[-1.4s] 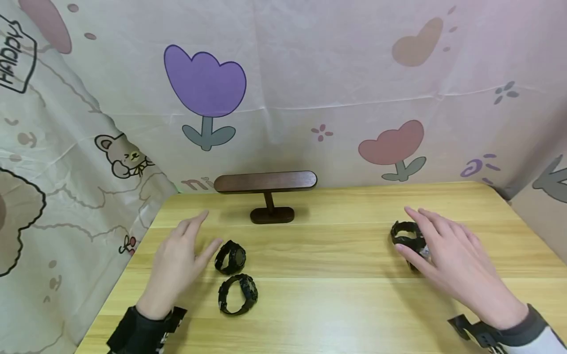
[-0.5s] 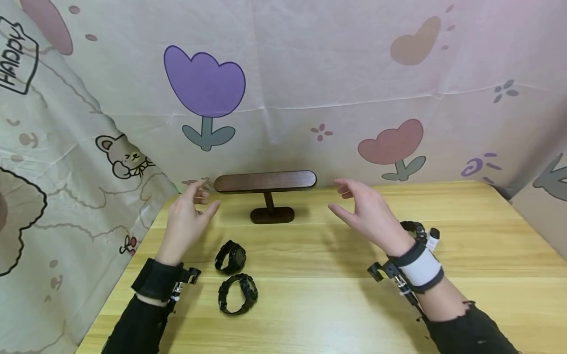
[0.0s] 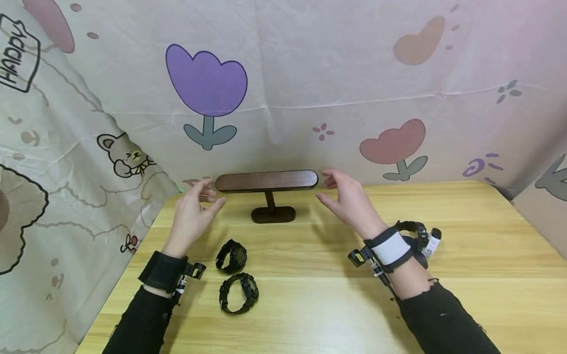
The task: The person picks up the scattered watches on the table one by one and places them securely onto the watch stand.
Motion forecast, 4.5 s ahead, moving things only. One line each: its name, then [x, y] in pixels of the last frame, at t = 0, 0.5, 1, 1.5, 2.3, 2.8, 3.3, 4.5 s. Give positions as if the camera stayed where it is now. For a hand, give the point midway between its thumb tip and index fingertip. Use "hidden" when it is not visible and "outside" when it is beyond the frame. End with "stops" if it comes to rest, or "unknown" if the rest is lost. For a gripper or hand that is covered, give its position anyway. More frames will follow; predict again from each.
dark wooden T-shaped watch stand: [268, 189] [268, 189] [269, 189] [282, 191] [308, 200] [315, 206] stops
left hand: [219, 190] [220, 189] [221, 189] [234, 190] [259, 199] [266, 204] stops
right hand: [325, 184] [318, 182] [318, 181] [333, 183] [366, 193] [377, 200] stops

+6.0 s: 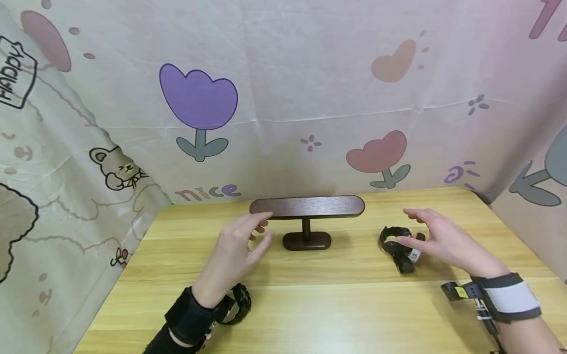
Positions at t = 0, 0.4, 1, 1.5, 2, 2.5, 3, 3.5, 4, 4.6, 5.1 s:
chunky black sports watch: [395, 238] [395, 238] [395, 238] [395, 238] [395, 237] [396, 237] [396, 234] [401, 227] [404, 227] stops
left hand: [275, 226] [290, 240] [301, 254] [306, 260] [309, 262] [310, 263] [311, 265] stops
right hand: [408, 226] [408, 233] [406, 238] [406, 240] [405, 241] [403, 243] [404, 238] [408, 232] stops

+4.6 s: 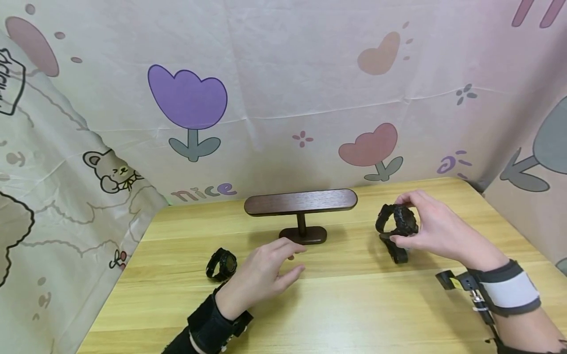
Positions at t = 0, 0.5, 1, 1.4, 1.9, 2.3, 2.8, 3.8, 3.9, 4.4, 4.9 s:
chunky black sports watch: [397, 219] [399, 218] [399, 219] [398, 221] [396, 221] [395, 220] [393, 218] [390, 214] [389, 213] [386, 209] [383, 205]
left hand: [309, 263] [307, 261] [305, 260] [303, 258] [300, 255] [296, 252] [283, 241] [255, 216] [253, 214] stops
right hand: [402, 224] [402, 223] [400, 225] [400, 226] [400, 228] [396, 227] [395, 226] [392, 221] [392, 220] [388, 215] [383, 211]

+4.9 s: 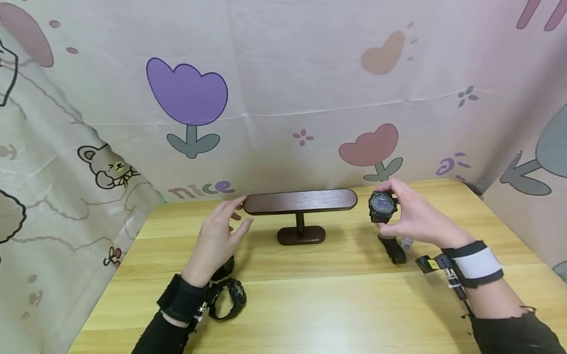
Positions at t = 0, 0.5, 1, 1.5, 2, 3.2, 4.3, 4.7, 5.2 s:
chunky black sports watch: [383, 206] [377, 201] [365, 198] [356, 198] [347, 198] [327, 199] [311, 202] stops
right hand: [383, 212] [378, 205] [368, 203] [359, 203] [350, 203] [330, 205] [315, 207] stops

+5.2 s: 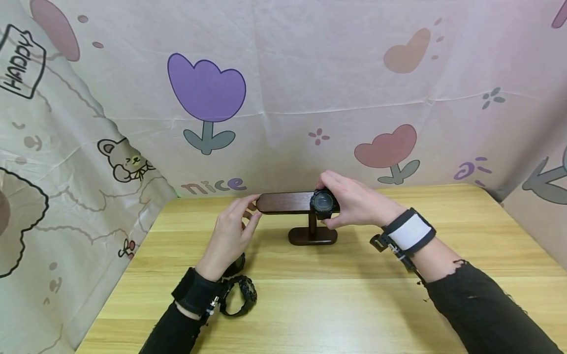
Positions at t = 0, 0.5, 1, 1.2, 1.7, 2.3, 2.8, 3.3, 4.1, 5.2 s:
left hand: [263, 207] [264, 207] [264, 208] [264, 208] [266, 207] [271, 210] [281, 217] [294, 227] [311, 246] [335, 277]
right hand: [327, 209] [327, 209] [324, 208] [326, 208] [338, 206] [353, 206] [370, 210] [389, 216] [421, 226] [437, 238]

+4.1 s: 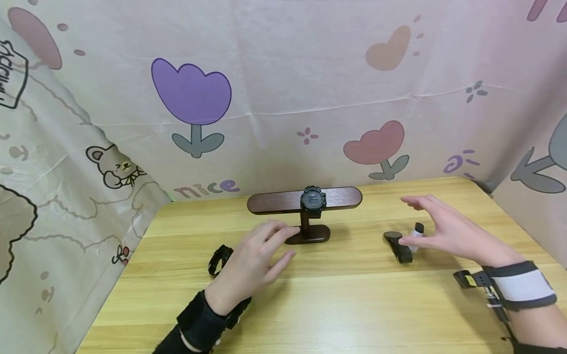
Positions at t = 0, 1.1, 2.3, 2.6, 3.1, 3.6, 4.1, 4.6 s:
white fitness band: [416, 236] [416, 236] [416, 236] [416, 235] [418, 232] [420, 228] [420, 225] [419, 223]
left hand: [301, 244] [325, 274] [332, 285] [332, 285] [332, 285] [331, 285] [330, 284] [328, 281]
right hand: [409, 221] [426, 232] [423, 240] [421, 243] [423, 241] [424, 236] [426, 230] [426, 228]

